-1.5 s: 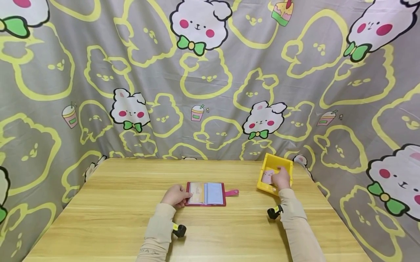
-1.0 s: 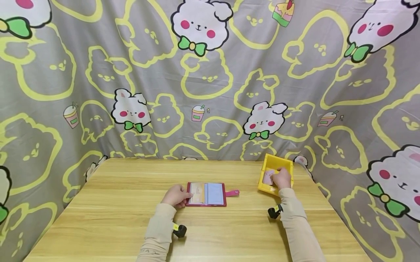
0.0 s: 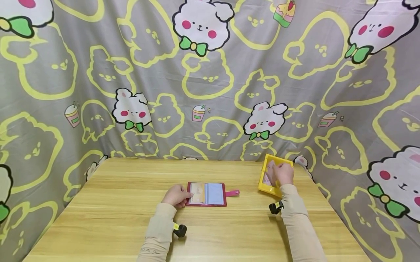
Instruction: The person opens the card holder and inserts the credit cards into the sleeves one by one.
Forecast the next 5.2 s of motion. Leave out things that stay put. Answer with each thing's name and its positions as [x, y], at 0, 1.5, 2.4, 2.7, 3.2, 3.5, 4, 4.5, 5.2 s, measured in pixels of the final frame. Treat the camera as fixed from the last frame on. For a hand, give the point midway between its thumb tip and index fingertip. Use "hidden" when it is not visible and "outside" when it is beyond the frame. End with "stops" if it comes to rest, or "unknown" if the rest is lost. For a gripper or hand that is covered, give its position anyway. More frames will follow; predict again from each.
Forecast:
pale pink credit card: [271, 172] [219, 179] [213, 181] [204, 179] [200, 187] [201, 189] [202, 191] [206, 193] [213, 193]
left hand: [189, 197] [208, 184] [207, 184] [199, 182] [194, 189] [195, 192] [197, 194] [200, 194] [209, 197]
right hand: [277, 169] [224, 178] [219, 180] [228, 180] [236, 194] stops

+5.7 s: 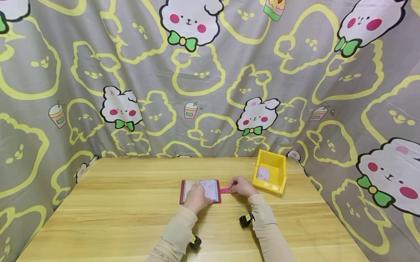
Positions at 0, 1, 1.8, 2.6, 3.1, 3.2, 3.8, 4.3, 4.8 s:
pale pink credit card: [207, 190] [193, 188] stops
pale pink credit card: [263, 174] [263, 174] [263, 174] [263, 174] [263, 174] [263, 174] [263, 173] [263, 172] [266, 164]
left hand: [208, 200] [190, 199] [184, 201] stops
right hand: [231, 192] [231, 192] [231, 189] [268, 151] [270, 160] [271, 161] [272, 162] [267, 171] [272, 164]

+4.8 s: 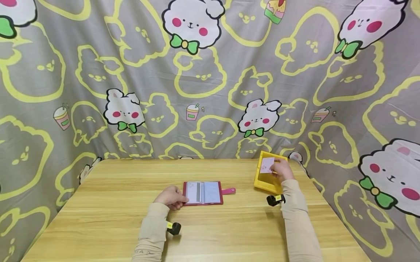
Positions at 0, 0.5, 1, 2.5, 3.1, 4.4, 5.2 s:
pale pink credit card: [267, 165] [256, 161] [226, 176] [204, 191] [197, 191] [193, 192] [193, 192]
right hand: [273, 165] [262, 161] [231, 176] [208, 191] [202, 193] [217, 186] [233, 193]

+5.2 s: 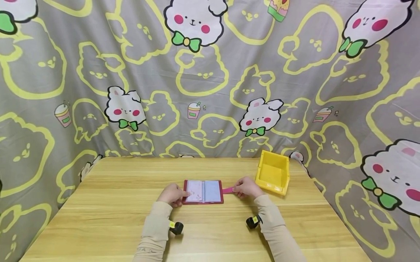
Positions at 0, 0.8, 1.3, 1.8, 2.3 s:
red card holder with strap: [203, 192] [210, 190] stops
left hand: [186, 197] [205, 186] [209, 194] stops
right hand: [234, 192] [234, 193] [232, 191] [217, 187] [215, 188]

